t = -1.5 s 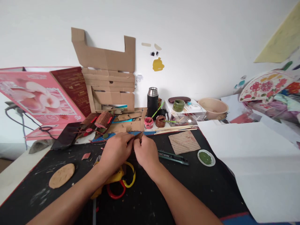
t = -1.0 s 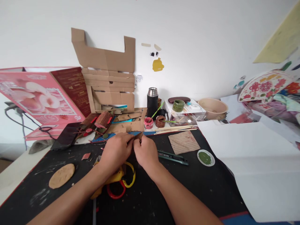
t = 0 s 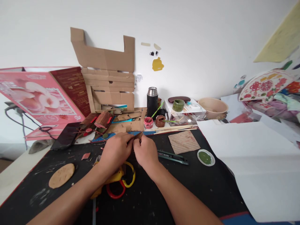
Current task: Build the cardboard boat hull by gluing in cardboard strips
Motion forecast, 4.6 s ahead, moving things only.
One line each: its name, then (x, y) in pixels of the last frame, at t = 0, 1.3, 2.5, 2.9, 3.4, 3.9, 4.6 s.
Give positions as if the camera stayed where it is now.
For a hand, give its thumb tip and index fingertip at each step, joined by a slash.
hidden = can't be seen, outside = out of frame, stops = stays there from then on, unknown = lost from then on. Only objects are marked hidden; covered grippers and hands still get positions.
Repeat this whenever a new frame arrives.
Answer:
left hand: (130, 139)/(133, 142) (131, 139)/(133, 142) (131, 139)/(134, 140) (131, 139)/(134, 140) (131, 139)/(134, 140) (132, 136)/(135, 135) (132, 135)/(136, 134)

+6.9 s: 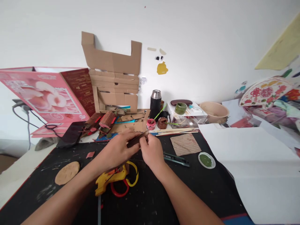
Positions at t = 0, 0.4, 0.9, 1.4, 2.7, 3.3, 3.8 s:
brown cardboard boat hull: (135, 141) (136, 144) (138, 144) (137, 143) (121, 146) (123, 145) (127, 131)
left hand: (139, 143)/(147, 136) (139, 152)/(145, 135) (135, 150)/(142, 136) (135, 147)/(144, 134) (130, 143)/(139, 131) (133, 145)/(140, 129) (128, 136)/(136, 122)
right hand: (143, 137)/(140, 143) (143, 137)/(141, 143) (143, 137)/(141, 143) (143, 135)/(141, 142) (142, 126)/(138, 136) stops

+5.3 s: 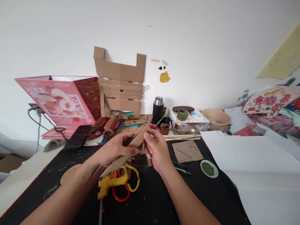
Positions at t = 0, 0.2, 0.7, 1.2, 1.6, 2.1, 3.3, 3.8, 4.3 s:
brown cardboard boat hull: (129, 150) (129, 150) (130, 150) (130, 149) (129, 149) (127, 149) (124, 154) (126, 153) (127, 156)
left hand: (142, 152)/(149, 136) (143, 153)/(149, 137) (142, 153)/(149, 140) (142, 152)/(148, 139) (142, 151)/(147, 136) (140, 149)/(146, 131) (127, 130)/(138, 130) (129, 137)/(138, 139) (131, 144)/(137, 144)
right hand: (145, 132)/(143, 132) (145, 133)/(143, 133) (145, 132)/(142, 133) (144, 133)/(142, 132) (142, 134)/(140, 132) (140, 136)/(138, 133) (139, 141)/(136, 137) (142, 138)/(139, 134) (142, 138)/(141, 140)

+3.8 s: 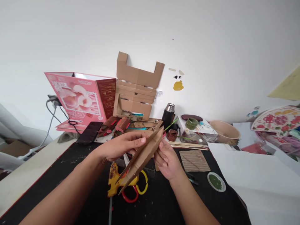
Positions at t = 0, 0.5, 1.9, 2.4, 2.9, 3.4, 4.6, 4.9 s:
brown cardboard boat hull: (143, 154) (145, 158) (148, 148) (136, 142) (140, 148) (139, 153) (146, 145) (146, 145)
left hand: (150, 140)/(153, 143) (152, 147)/(152, 147) (155, 145)/(153, 140) (147, 137)/(148, 137) (148, 145)/(150, 146) (147, 147)/(147, 154) (148, 139)/(150, 134) (153, 137)/(153, 134)
right hand: (160, 142)/(154, 138) (160, 142)/(156, 144) (156, 139)/(153, 144) (159, 137)/(151, 142) (156, 138)/(149, 142) (154, 139)/(147, 143) (153, 139)/(149, 146) (153, 139)/(150, 147)

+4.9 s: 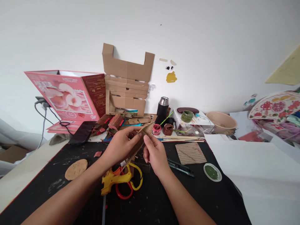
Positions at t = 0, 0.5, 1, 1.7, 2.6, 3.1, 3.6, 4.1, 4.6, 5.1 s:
brown cardboard boat hull: (138, 142) (138, 142) (138, 144) (137, 144) (139, 135) (146, 130) (135, 128) (124, 133) (135, 151) (137, 147)
left hand: (144, 133)/(145, 130) (143, 133)/(145, 129) (142, 133)/(145, 138) (143, 134)/(147, 134) (133, 138)/(138, 134) (134, 143)/(141, 116) (134, 123)/(135, 123) (125, 121)/(126, 119) (139, 139)/(143, 135) (138, 138)/(145, 131)
right hand: (144, 135)/(142, 143) (144, 134)/(142, 142) (143, 135)/(143, 144) (141, 137)/(140, 141) (150, 133)/(150, 142) (160, 129)/(158, 139) (144, 136)/(142, 147) (139, 138)/(137, 145) (139, 139)/(138, 143) (143, 136)/(141, 140)

